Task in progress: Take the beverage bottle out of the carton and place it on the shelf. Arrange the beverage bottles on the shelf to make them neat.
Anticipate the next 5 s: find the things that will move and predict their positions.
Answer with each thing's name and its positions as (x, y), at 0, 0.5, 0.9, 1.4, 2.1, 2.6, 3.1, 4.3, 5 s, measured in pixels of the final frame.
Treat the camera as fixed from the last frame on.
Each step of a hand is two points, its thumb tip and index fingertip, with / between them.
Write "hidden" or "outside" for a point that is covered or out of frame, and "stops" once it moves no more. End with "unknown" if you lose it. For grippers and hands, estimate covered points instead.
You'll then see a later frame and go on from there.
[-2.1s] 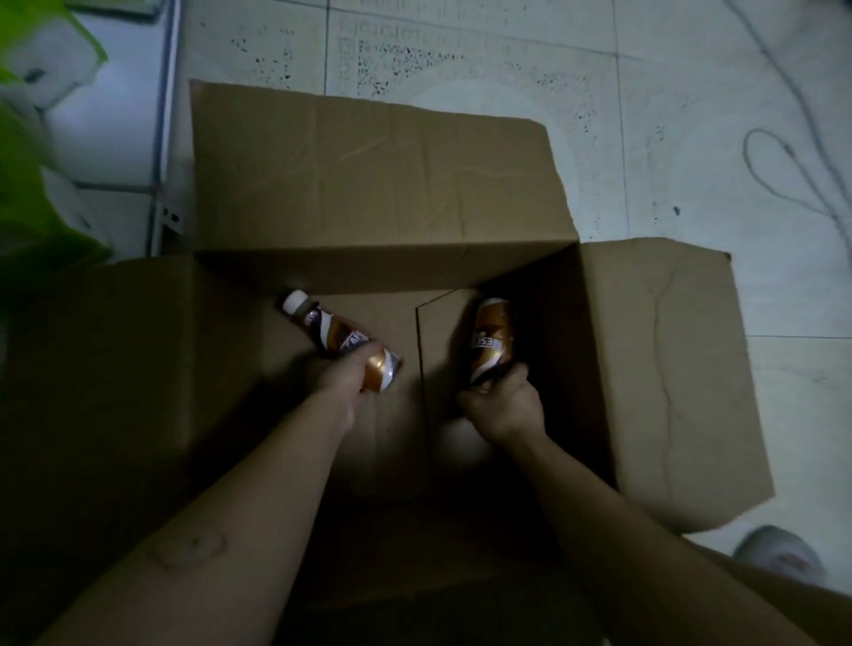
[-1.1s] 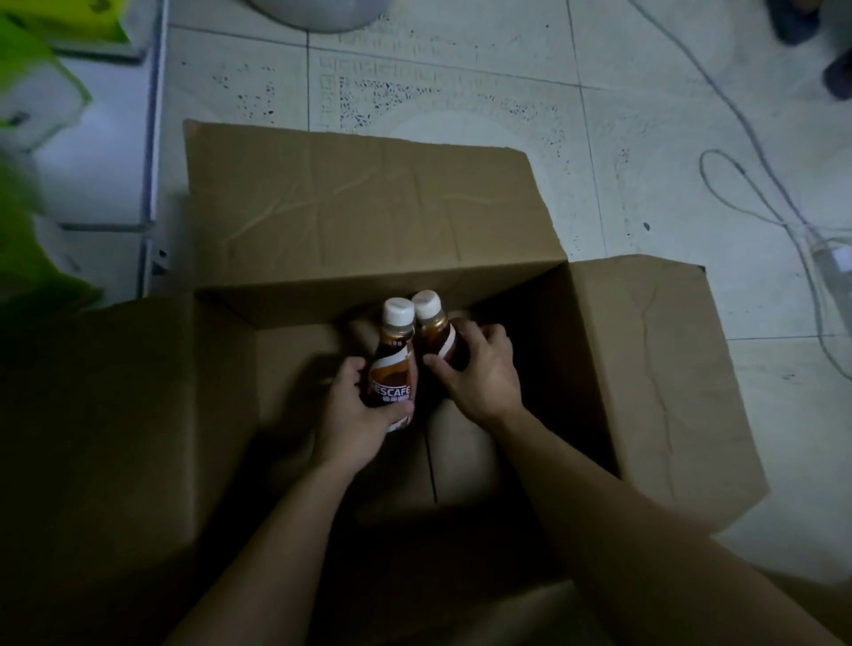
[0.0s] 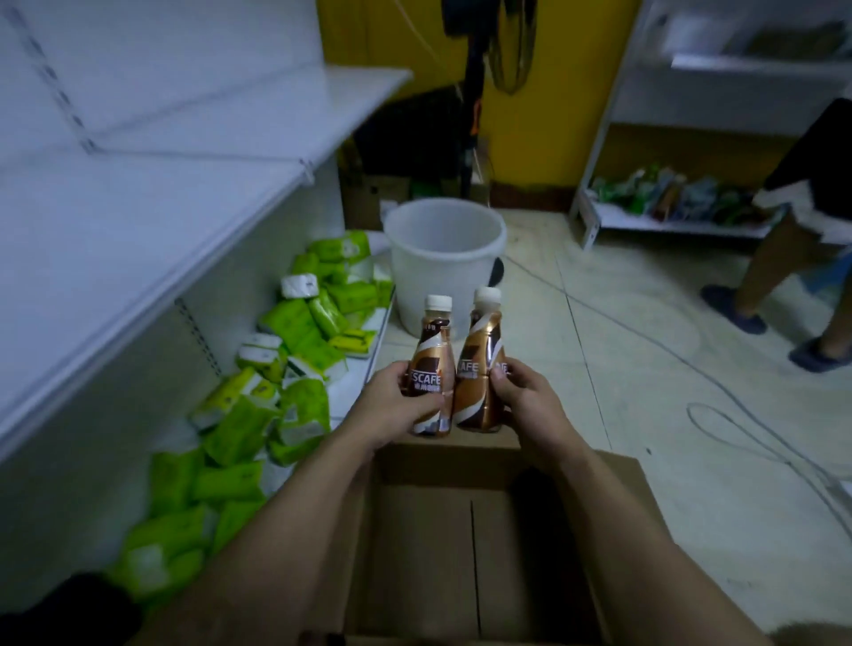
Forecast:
brown Nescafe bottle: (431, 369) (198, 123) outside outside outside outside outside stops
brown Nescafe bottle: (482, 362) (301, 108) outside outside outside outside stops
left hand: (448, 404)/(433, 373) (252, 200)/(202, 119) outside outside outside outside unknown
right hand: (491, 367)/(480, 360) (324, 143)/(327, 120) (23, 164)/(4, 123) outside outside outside unknown

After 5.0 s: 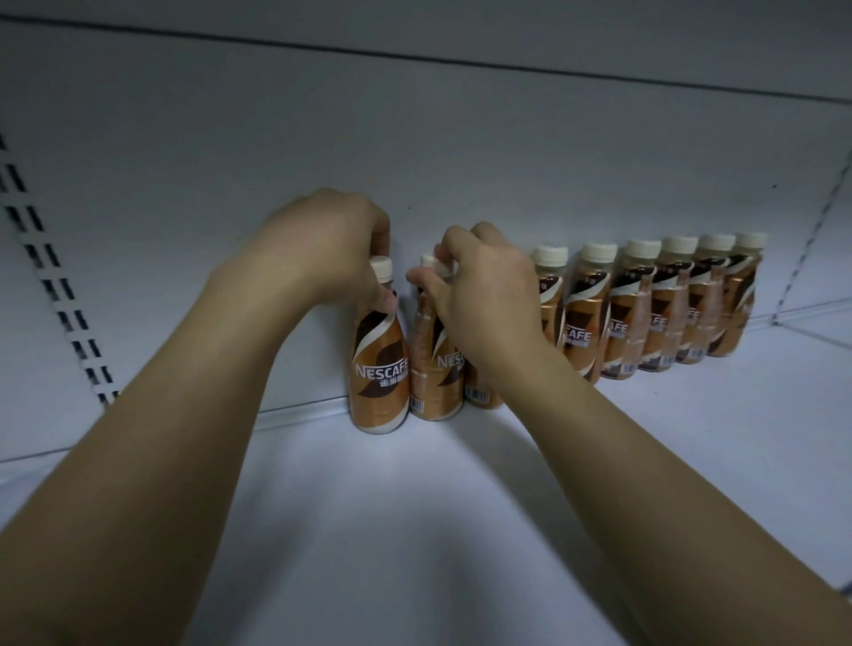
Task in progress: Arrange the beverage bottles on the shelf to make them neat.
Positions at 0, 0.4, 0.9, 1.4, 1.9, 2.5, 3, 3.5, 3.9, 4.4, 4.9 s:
brown Nescafe bottle: (381, 353) (383, 356) (401, 373) stops
brown Nescafe bottle: (437, 346) (438, 341) (446, 341) (456, 351) stops
brown Nescafe bottle: (481, 380) (481, 380) (481, 380) (495, 334) (489, 337) (491, 336) (493, 338) (495, 335) (508, 326) stops
brown Nescafe bottle: (547, 304) (547, 304) (538, 328) (536, 327) (537, 325) (535, 326) (536, 327) (536, 327) (539, 329) stops
left hand: (399, 306)/(382, 259) (424, 295)/(396, 245) (467, 293)/(447, 255) (538, 262)/(488, 214) (527, 282)/(508, 241) (519, 281)/(509, 246) (523, 298)/(507, 250) (514, 296)/(511, 249) (579, 266)/(567, 210) (623, 275)/(621, 238) (635, 271)/(601, 238)
right hand: (413, 263)/(440, 256) (472, 202)/(475, 185) (532, 244)/(533, 226) (552, 249)/(546, 225) (526, 257)/(549, 229) (544, 256)/(541, 237) (528, 259)/(542, 226) (521, 260)/(545, 226) (637, 188)/(639, 177) (611, 254)/(642, 225) (638, 254)/(645, 230)

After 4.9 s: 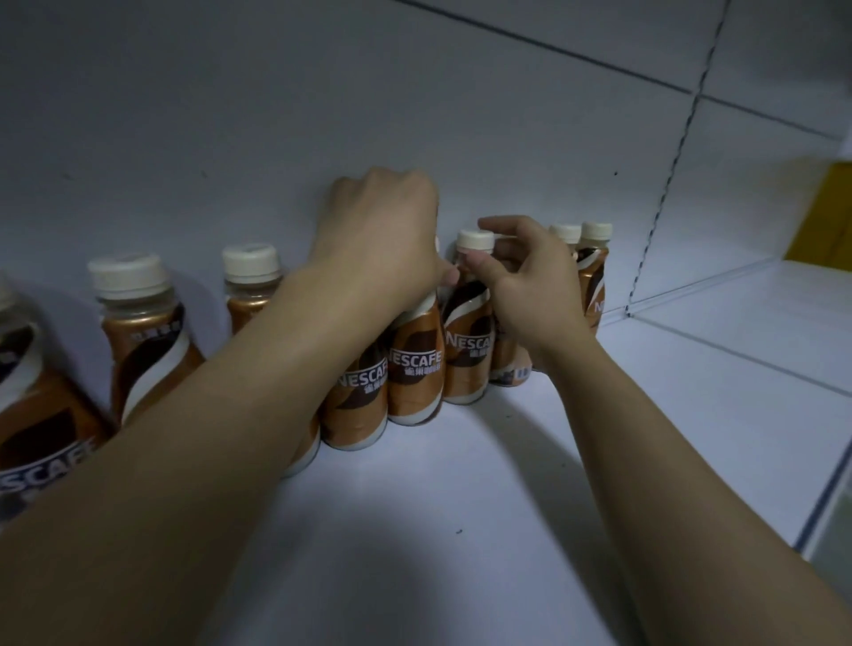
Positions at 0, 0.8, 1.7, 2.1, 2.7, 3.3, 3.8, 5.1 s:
brown Nescafe bottle: (567, 260) (567, 260) (567, 260) (579, 291) (583, 301) (574, 302) (581, 302) (555, 310)
brown Nescafe bottle: (592, 277) (592, 277) (592, 277) (592, 277) (592, 277) (592, 277) (592, 277) (592, 303)
brown Nescafe bottle: (415, 349) (415, 349) (441, 355) stops
brown Nescafe bottle: (467, 324) (467, 323) (479, 333) (468, 342) (468, 342) (468, 342) (468, 332) (472, 348)
brown Nescafe bottle: (510, 353) (510, 353) (510, 353) (521, 316) (526, 322) (529, 318) (539, 316) (539, 316)
left hand: (468, 271)/(429, 229) (439, 268)/(414, 241) (521, 238)/(528, 195) (528, 248)/(539, 228) (545, 278)/(518, 235) (532, 279)/(513, 229) (498, 287)/(475, 237) (601, 241)/(597, 219)
right hand: (474, 249)/(483, 219) (460, 261)/(485, 231) (576, 208)/(580, 199) (533, 247)/(566, 220) (538, 253)/(570, 227) (548, 262)/(562, 240) (524, 282)/(580, 213) (585, 304)/(588, 280)

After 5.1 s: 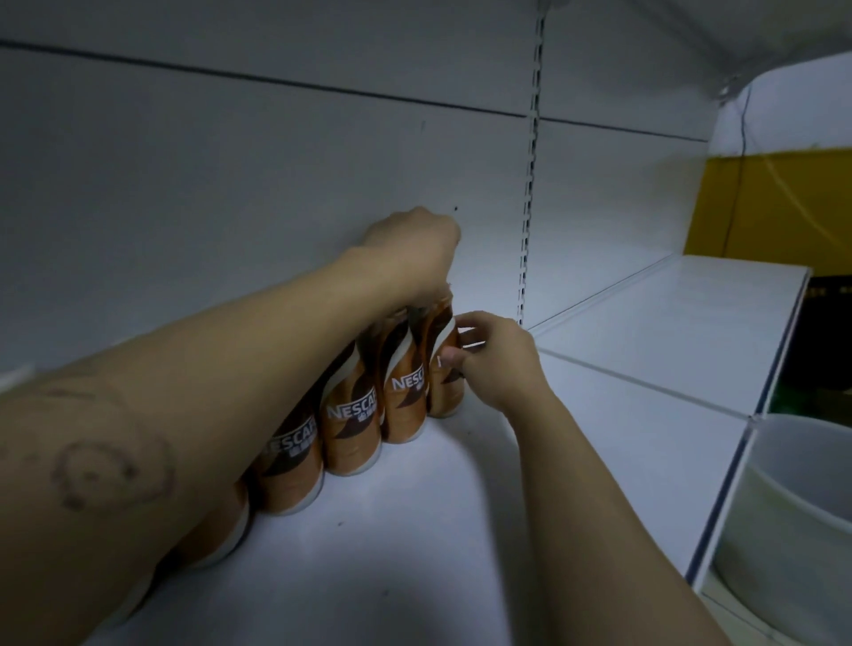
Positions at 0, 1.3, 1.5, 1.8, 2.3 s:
brown Nescafe bottle: (442, 357) (440, 346) stops
left hand: (446, 284)/(438, 261) (404, 323)/(401, 278) (399, 322)/(397, 273) (328, 320)/(322, 254) (332, 411)/(322, 341)
right hand: (445, 355)/(449, 325) (437, 370)/(449, 324) (432, 366)/(457, 306) (390, 359)/(435, 268) (406, 407)/(421, 384)

